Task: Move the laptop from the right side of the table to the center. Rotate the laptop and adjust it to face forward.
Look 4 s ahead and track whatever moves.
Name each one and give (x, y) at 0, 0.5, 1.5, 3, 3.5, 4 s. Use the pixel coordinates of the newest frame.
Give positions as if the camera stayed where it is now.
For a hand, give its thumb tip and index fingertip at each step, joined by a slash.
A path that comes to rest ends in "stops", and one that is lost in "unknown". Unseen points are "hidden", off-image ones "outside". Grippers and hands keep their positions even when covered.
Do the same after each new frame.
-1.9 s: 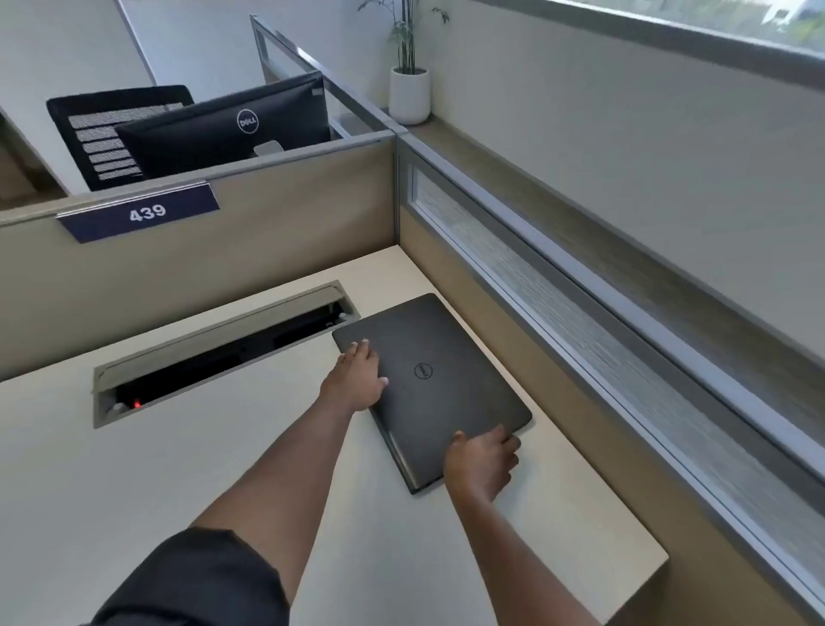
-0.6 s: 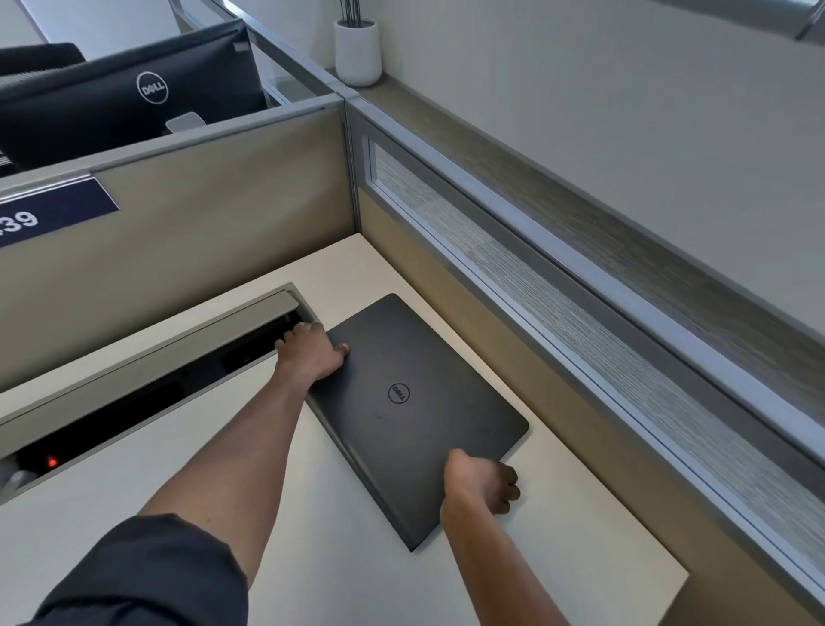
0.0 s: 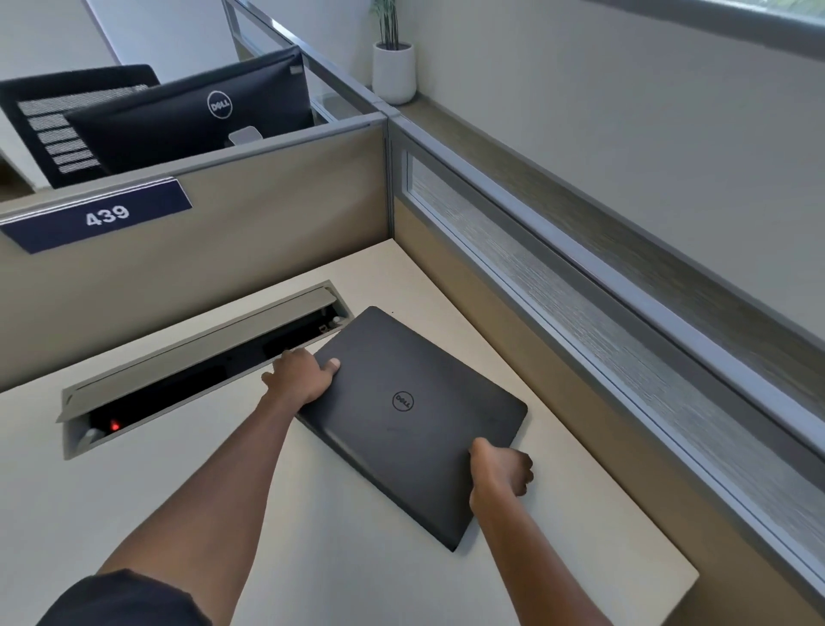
dark gray Dell laptop: (405, 407) (305, 468) (195, 538) (199, 535) (188, 543) (192, 540)
left hand: (331, 361)/(298, 365) (185, 490)/(168, 508) outside outside outside outside
right hand: (474, 449)/(495, 460) (397, 452)/(401, 449) (285, 473)/(289, 472) (292, 497)/(313, 470) (279, 503)/(296, 460) (207, 497)/(213, 457)

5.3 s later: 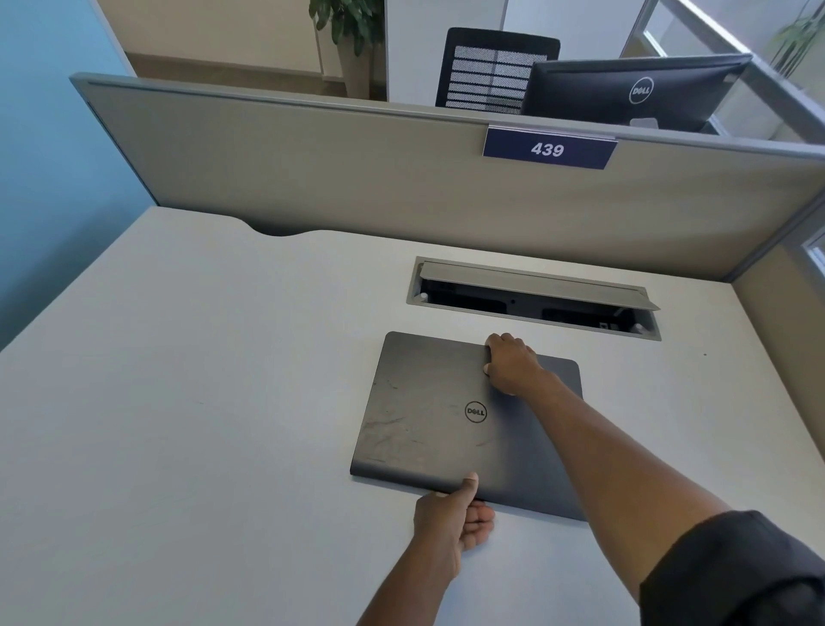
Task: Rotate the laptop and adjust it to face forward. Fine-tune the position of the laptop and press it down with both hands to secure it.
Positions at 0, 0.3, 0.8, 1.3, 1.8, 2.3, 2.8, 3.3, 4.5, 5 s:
dark gray Dell laptop: (474, 417) (481, 414) (507, 397) (523, 402) (507, 403) (506, 409) (505, 408) (507, 408) stops
left hand: (481, 477)/(484, 505) (487, 473)/(482, 501) (457, 424)/(459, 455) (456, 367)/(449, 388) (475, 328)/(473, 341) (506, 338)/(505, 345) (507, 344)/(501, 349) (499, 370)/(495, 338) (439, 480)/(400, 404) (431, 476)/(396, 405)
right hand: (488, 365)/(494, 348) (499, 360)/(507, 339) (555, 365)/(561, 358) (577, 428)/(590, 429) (543, 476)/(539, 477) (502, 480)/(493, 500) (499, 477)/(500, 494) (508, 488)/(500, 502) (610, 520)/(621, 485) (612, 514)/(624, 475)

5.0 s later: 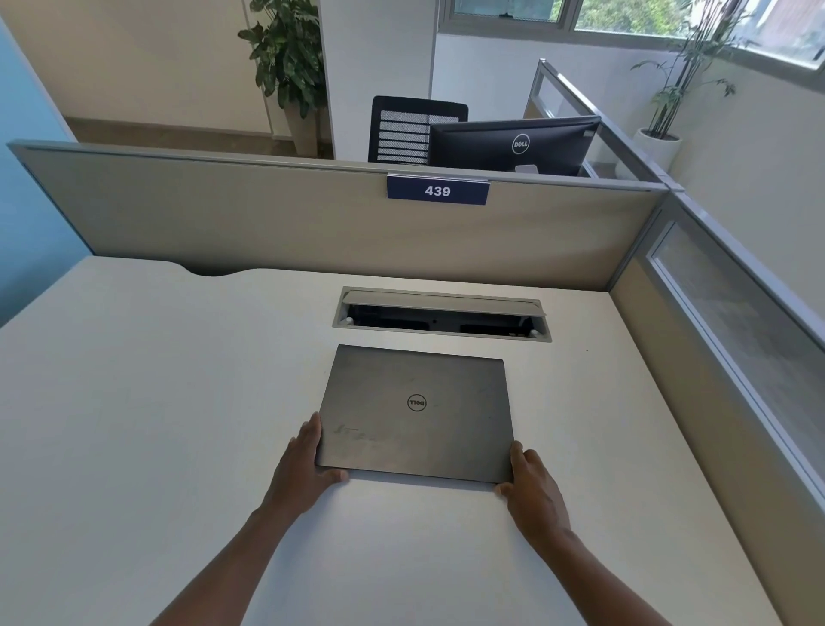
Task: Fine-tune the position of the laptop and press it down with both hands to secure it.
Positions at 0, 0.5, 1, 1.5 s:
left hand: (347, 473)/(315, 413) (348, 471)/(318, 414) (340, 470)/(320, 414) (369, 435)/(340, 396)
right hand: (503, 486)/(513, 452) (509, 478)/(514, 452) (510, 479)/(512, 460) (474, 465)/(505, 427)

